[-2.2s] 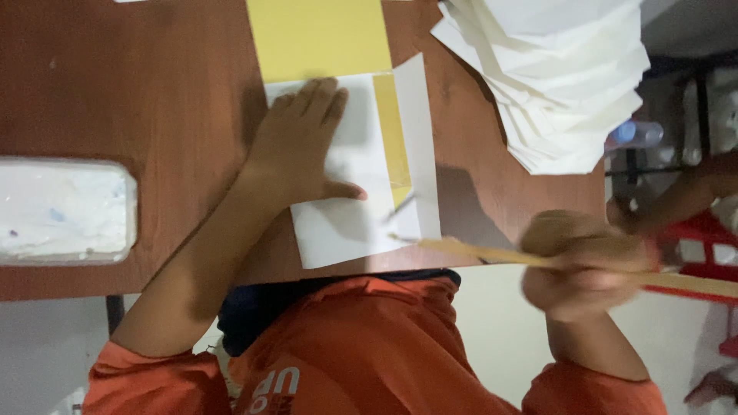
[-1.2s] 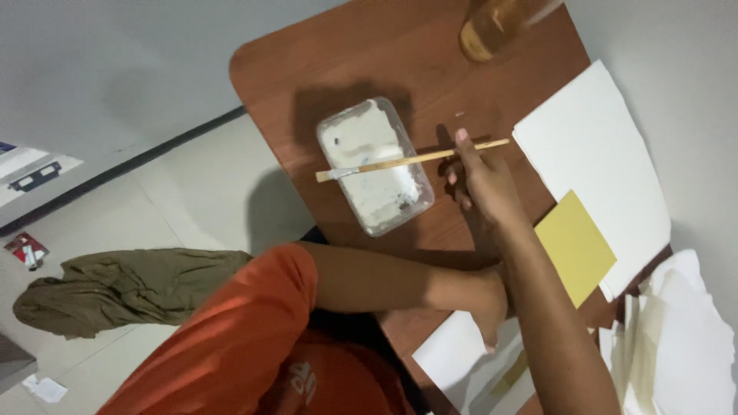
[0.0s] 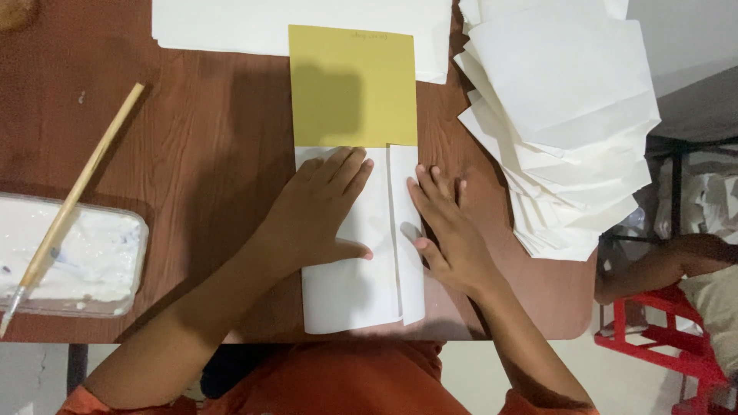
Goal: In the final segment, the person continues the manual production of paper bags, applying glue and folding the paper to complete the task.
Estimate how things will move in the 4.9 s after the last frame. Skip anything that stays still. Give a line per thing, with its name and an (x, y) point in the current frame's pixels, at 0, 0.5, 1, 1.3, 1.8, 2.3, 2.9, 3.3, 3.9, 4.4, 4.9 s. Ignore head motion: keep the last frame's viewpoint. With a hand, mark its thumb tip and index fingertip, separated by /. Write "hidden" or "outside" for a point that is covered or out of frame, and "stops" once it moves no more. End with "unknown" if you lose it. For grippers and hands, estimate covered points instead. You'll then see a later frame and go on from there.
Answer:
left hand: (369, 255)/(371, 168) (372, 218)/(379, 158) (363, 176)/(390, 154) (364, 178)/(390, 153) (389, 239)/(389, 159) (378, 275)/(385, 167) (378, 273)/(389, 168) (378, 276)/(397, 178) (373, 279)/(382, 188) (377, 276)/(379, 164) (381, 281)/(389, 189)
right hand: (418, 245)/(409, 181) (406, 240)/(400, 189) (391, 294)/(397, 219) (388, 375)/(392, 281) (422, 319)/(427, 300) (438, 313)/(440, 312) (410, 320)/(409, 322) (414, 320)/(400, 319) (431, 256)/(424, 236) (390, 334)/(385, 257) (447, 390)/(426, 324)

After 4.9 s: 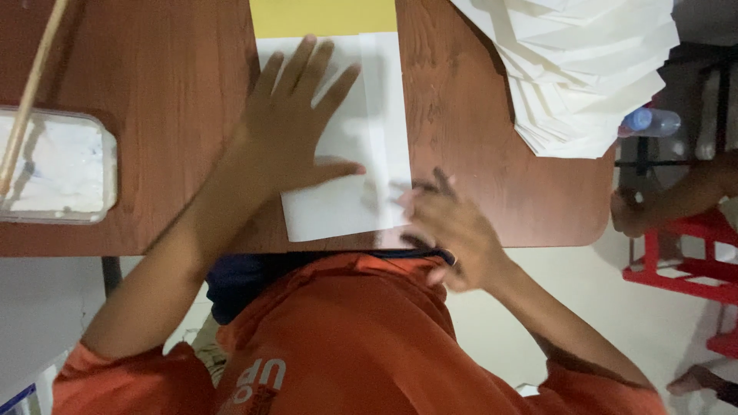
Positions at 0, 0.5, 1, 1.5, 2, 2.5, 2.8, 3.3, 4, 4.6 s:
white paper bag being folded: (339, 134) (336, 138) (329, 135) (324, 150) (324, 142) (320, 127) stops
left hand: (359, 183)/(356, 73) (326, 235)/(332, 196) (291, 203)/(316, 177) (291, 189)/(316, 135) (311, 155)/(312, 155) (320, 143)/(307, 139) (318, 138)/(304, 142) (310, 115)/(305, 118) (311, 111)/(304, 118) (315, 117)/(310, 113)
right hand: (427, 278)/(403, 215) (458, 169)/(449, 158) (455, 167)/(447, 154) (361, 192)/(365, 171) (359, 162)/(360, 163) (342, 134)/(348, 141) (343, 132)/(348, 140) (342, 119)/(346, 125) (337, 116)/(349, 126) (344, 133)/(348, 127)

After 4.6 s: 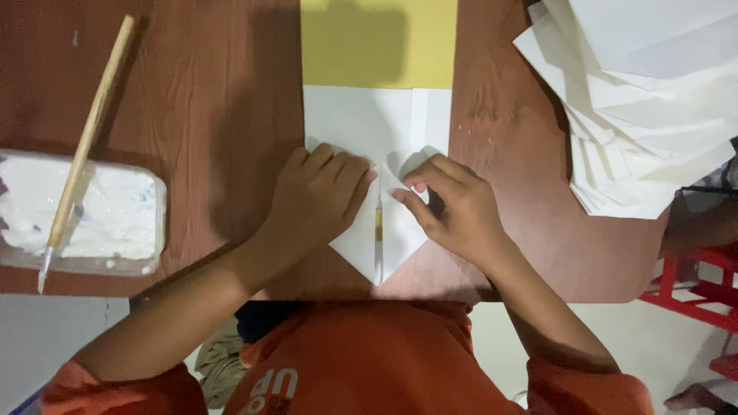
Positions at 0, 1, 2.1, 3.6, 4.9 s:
left hand: (372, 172)/(366, 168) (353, 193)/(357, 194) (353, 207)/(348, 207) (363, 213)/(346, 202) (355, 188)/(371, 162)
right hand: (399, 191)/(405, 186) (412, 188)/(405, 187) (426, 196)/(407, 201) (401, 215)/(404, 189) (411, 200)/(384, 187)

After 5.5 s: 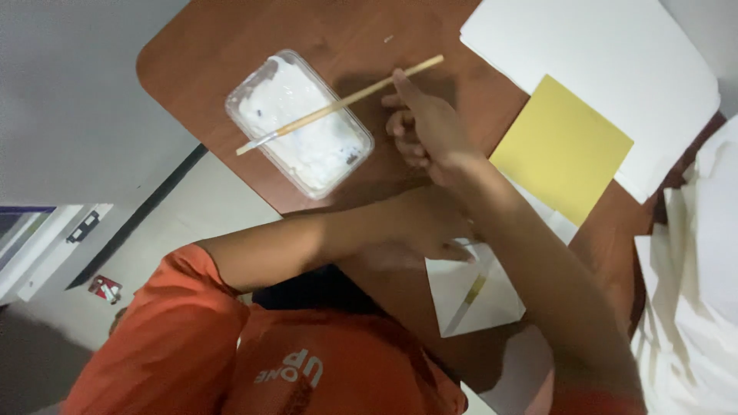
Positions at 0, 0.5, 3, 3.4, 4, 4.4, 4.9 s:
wooden glue brush: (341, 104) (399, 136) (605, 391) (647, 394) (674, 375) (630, 390) (649, 339)
white paper bag being folded: (490, 259) (485, 251) (501, 248) stops
left hand: (482, 259)/(473, 247) (476, 262)/(511, 208) (459, 278)/(508, 235) (463, 278)/(509, 236) (463, 278)/(512, 235) (462, 278)/(512, 235) (455, 281)/(509, 238)
right hand: (401, 73)/(391, 106) (409, 136)/(405, 168) outside outside/(638, 385) (703, 384)/(683, 373) (647, 414)/(647, 408) (677, 347)/(645, 339)

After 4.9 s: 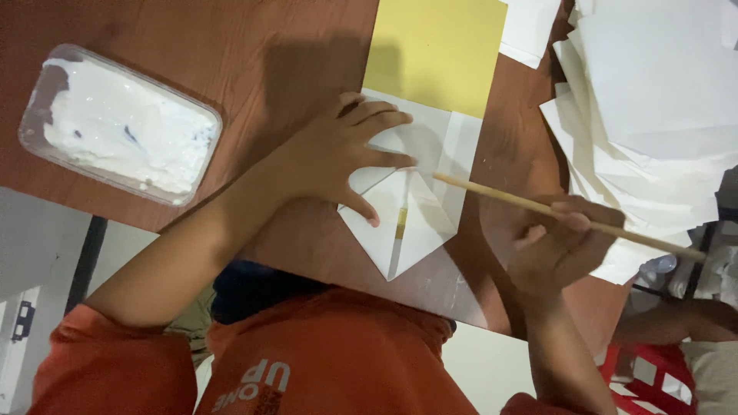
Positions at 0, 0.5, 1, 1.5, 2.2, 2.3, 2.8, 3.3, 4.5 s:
wooden glue brush: (559, 213) (375, 104) (188, 104) (189, 95) stops
left hand: (377, 229)/(415, 164) (382, 205)/(373, 177) (379, 191)/(375, 182) (376, 189)/(366, 187) (381, 198)/(374, 197) (384, 201)/(375, 200) (391, 202)/(382, 199) (392, 198)/(383, 193) (386, 200)/(377, 189)
right hand: (585, 210)/(561, 213) (441, 68)/(423, 94) (207, 47)/(238, 64) (437, 194)/(432, 178) (441, 203)/(435, 212) (443, 203)/(436, 211) (442, 209)/(436, 203) (429, 205)/(432, 194) (433, 210)/(432, 185)

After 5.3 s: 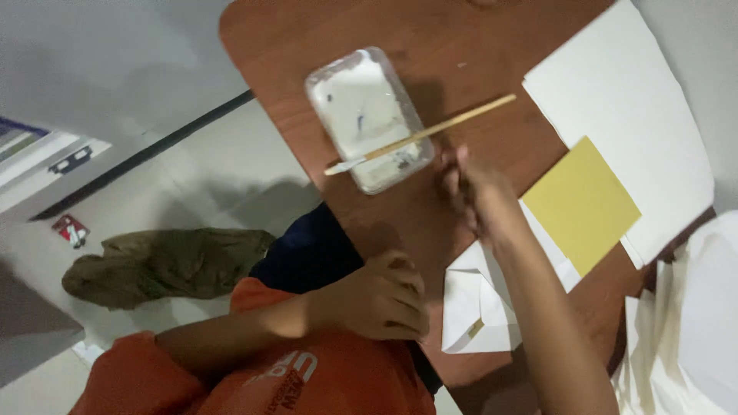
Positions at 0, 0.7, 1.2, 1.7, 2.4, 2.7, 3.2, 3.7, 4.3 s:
wooden glue brush: (421, 135) (464, 182) (616, 266) outside outside outside outside outside outside
white paper bag being folded: (490, 294) (490, 294) (490, 294) (507, 274) stops
left hand: (428, 331)/(420, 334) (431, 292)/(430, 288) (441, 294)/(445, 285) (466, 296)/(493, 299) (465, 299)/(497, 304) (471, 303)/(499, 304) (473, 303)/(502, 304) (465, 288)/(500, 300) (468, 293)/(504, 303)
right hand: (463, 149)/(451, 176) (468, 187)/(454, 187) (684, 283)/(648, 276) outside outside outside outside outside outside

